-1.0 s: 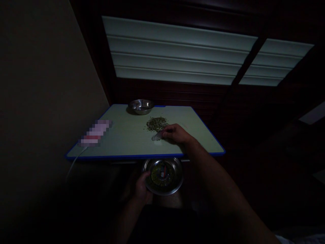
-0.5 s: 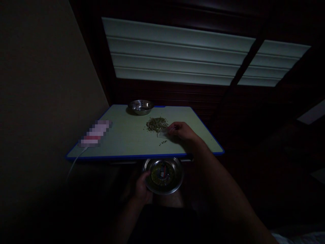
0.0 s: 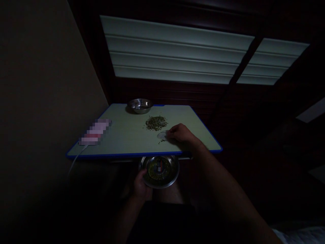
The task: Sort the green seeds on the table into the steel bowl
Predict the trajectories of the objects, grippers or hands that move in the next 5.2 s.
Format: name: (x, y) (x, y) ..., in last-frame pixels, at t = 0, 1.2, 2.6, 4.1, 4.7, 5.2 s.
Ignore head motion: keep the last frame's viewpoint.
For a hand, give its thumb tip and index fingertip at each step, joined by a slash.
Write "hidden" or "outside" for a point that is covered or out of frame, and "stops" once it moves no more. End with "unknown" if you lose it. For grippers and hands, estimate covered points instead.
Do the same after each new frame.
clear plastic spoon: (163, 135) (153, 141) (163, 125) stops
right hand: (167, 137)/(167, 136) (160, 140)/(161, 139) (164, 128)/(162, 128) (167, 127)/(168, 128) stops

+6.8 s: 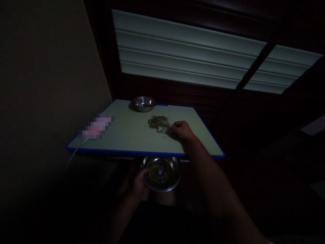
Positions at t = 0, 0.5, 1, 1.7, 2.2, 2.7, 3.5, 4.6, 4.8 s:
clear plastic spoon: (168, 128) (167, 128) (167, 127) (167, 127) (167, 127) (166, 128) (161, 130) (165, 125) (164, 126)
right hand: (171, 129)/(172, 131) (169, 128)/(171, 130) (170, 128)/(171, 130) (169, 128)/(170, 130) (169, 128)/(171, 130) (170, 129)/(171, 131) (165, 131)/(167, 132) (166, 125)/(167, 126) (166, 126)/(166, 127)

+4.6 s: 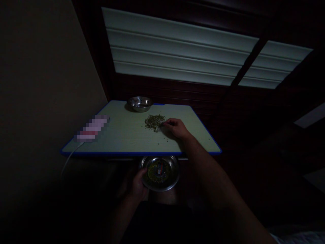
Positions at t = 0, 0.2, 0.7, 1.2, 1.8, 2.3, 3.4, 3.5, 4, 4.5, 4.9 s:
clear plastic spoon: (162, 124) (161, 125) (161, 126) (161, 124) (162, 126) (164, 124) (157, 123) (154, 119) (157, 119) (160, 118) (162, 118)
right hand: (164, 124)/(164, 125) (163, 125)/(164, 126) (163, 128)/(164, 128) (165, 123)/(165, 125) (165, 125)/(165, 126) (165, 124)/(166, 126) (161, 121)/(162, 119) (157, 121)/(157, 116) (120, 124)/(111, 118) (127, 120)/(116, 111) (164, 117)/(165, 117)

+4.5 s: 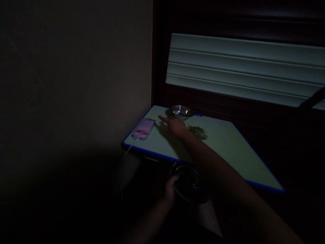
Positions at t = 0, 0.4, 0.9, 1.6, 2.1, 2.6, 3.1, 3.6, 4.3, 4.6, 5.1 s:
clear plastic spoon: (200, 130) (202, 130) (203, 136) (204, 133) (201, 135) stops
right hand: (168, 125)/(160, 115) (205, 129)/(205, 129) (206, 138)/(207, 138) (206, 134)/(208, 133) (203, 137)/(203, 136) (203, 138)/(202, 137) stops

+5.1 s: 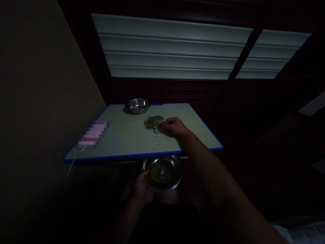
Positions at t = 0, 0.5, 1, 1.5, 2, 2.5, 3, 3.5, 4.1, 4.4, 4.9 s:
clear plastic spoon: (160, 125) (160, 125) (160, 126) (160, 126) (157, 131) (154, 134) (158, 139) (168, 137) (158, 144) (155, 147) (157, 132)
right hand: (163, 128)/(162, 127) (162, 127)/(162, 127) (162, 128)/(161, 127) (163, 128)/(162, 127) (161, 129)/(161, 129) (159, 133)/(158, 132) (162, 138)/(161, 137) (172, 137)/(174, 136) (162, 145)/(164, 145) (162, 148)/(163, 147) (162, 135)/(166, 135)

